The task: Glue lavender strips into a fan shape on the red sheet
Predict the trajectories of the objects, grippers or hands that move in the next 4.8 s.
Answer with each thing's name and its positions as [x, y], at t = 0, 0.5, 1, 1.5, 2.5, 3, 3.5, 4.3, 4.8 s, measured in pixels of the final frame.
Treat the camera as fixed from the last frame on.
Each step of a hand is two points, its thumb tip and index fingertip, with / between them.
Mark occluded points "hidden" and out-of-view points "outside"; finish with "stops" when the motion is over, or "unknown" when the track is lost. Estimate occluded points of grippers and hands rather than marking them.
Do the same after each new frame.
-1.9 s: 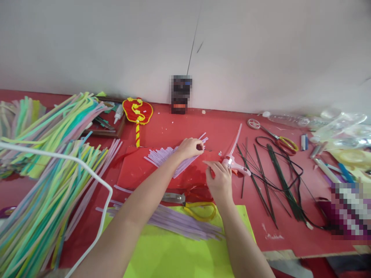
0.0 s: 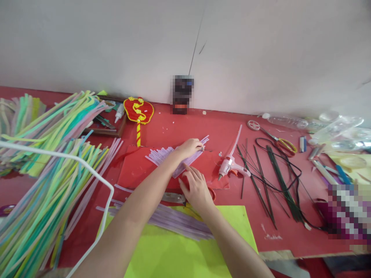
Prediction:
right hand: [182, 180]/[181, 179] [183, 179]/[182, 180] [184, 179]/[180, 180] [184, 180]/[180, 179] [185, 179]/[181, 178] [184, 180]/[179, 173] [184, 180]/[179, 173] [185, 179]/[180, 172] [187, 172]/[189, 167]

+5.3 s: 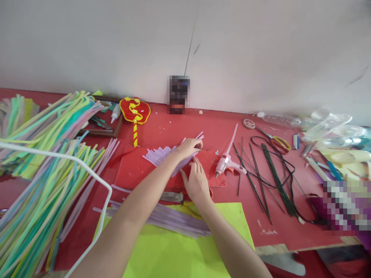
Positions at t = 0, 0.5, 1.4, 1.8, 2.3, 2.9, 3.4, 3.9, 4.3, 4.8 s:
left hand: [199, 151]/[201, 150] [199, 151]/[201, 150] [198, 144]/[202, 143] [147, 152]/[150, 148] [158, 169]/[163, 166] [160, 187]/[162, 174] [159, 186]/[162, 174] [163, 188]/[164, 173] [162, 188]/[165, 175] [162, 189]/[166, 177]
right hand: [184, 169]/[187, 164] [181, 169]/[186, 165] [185, 169]/[186, 164] [186, 167]/[186, 166] [190, 169]/[186, 163] [180, 187]/[180, 175] [180, 188]/[179, 174] [180, 187]/[180, 175] [180, 187]/[180, 175] [235, 174]/[240, 161]

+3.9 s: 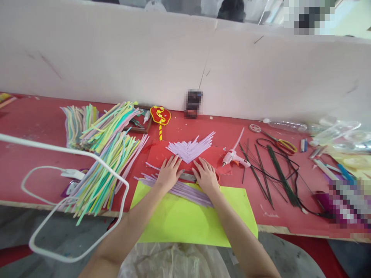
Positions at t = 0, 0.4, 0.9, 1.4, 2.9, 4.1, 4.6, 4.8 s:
pink hot glue gun: [232, 157] [232, 157] [232, 157] [232, 157] [188, 145] stops
left hand: [181, 169]/[182, 159] [181, 169]/[183, 160] [180, 170]/[183, 162] [180, 169]/[183, 162] [168, 152]/[170, 150] stops
right hand: [194, 169]/[194, 162] [194, 170]/[194, 162] [241, 166]/[245, 155] [236, 164]/[236, 160] [187, 152]/[192, 150] [189, 154]/[192, 151] stops

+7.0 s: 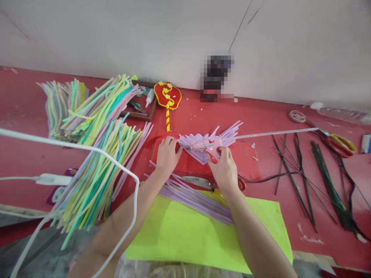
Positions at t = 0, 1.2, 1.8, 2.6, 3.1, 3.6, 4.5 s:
pink hot glue gun: [210, 145] [215, 147] [216, 148] [218, 149] [220, 149] [221, 150] [223, 151]
left hand: [180, 147]/[180, 144] [189, 176]/[194, 160] [191, 174]/[195, 159] [191, 173]/[196, 159] [193, 174]/[195, 160] [193, 175]/[197, 161] [193, 175]/[198, 162]
right hand: [210, 156]/[214, 152] [215, 157]/[218, 153] [217, 159]/[220, 155] [221, 161]/[223, 156] [223, 162]/[225, 158] [225, 163]/[226, 158] [228, 164]/[228, 160]

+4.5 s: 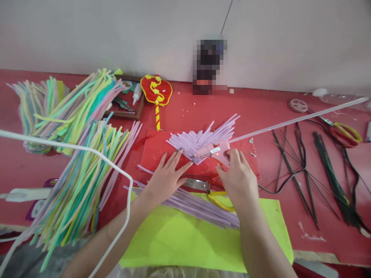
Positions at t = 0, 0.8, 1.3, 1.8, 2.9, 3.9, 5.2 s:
pink hot glue gun: [217, 151] [219, 152] [221, 152] [234, 149] [245, 153] stops
right hand: [224, 165]/[223, 160] [228, 167]/[226, 160] [230, 168]/[229, 162] [235, 165]/[238, 155] [208, 158]/[204, 156] [201, 160]/[195, 159] [196, 161]/[193, 159]

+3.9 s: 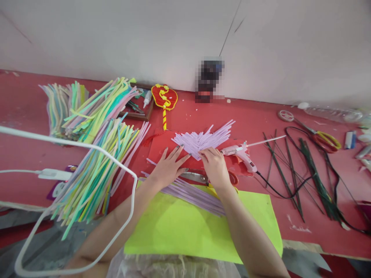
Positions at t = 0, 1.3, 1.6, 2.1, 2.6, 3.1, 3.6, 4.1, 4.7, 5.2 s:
left hand: [185, 168]/[190, 155] [186, 168]/[189, 155] [186, 168]/[189, 155] [185, 167]/[188, 153] [184, 165]/[184, 152] [183, 165]/[184, 151] [180, 160]/[179, 147] stops

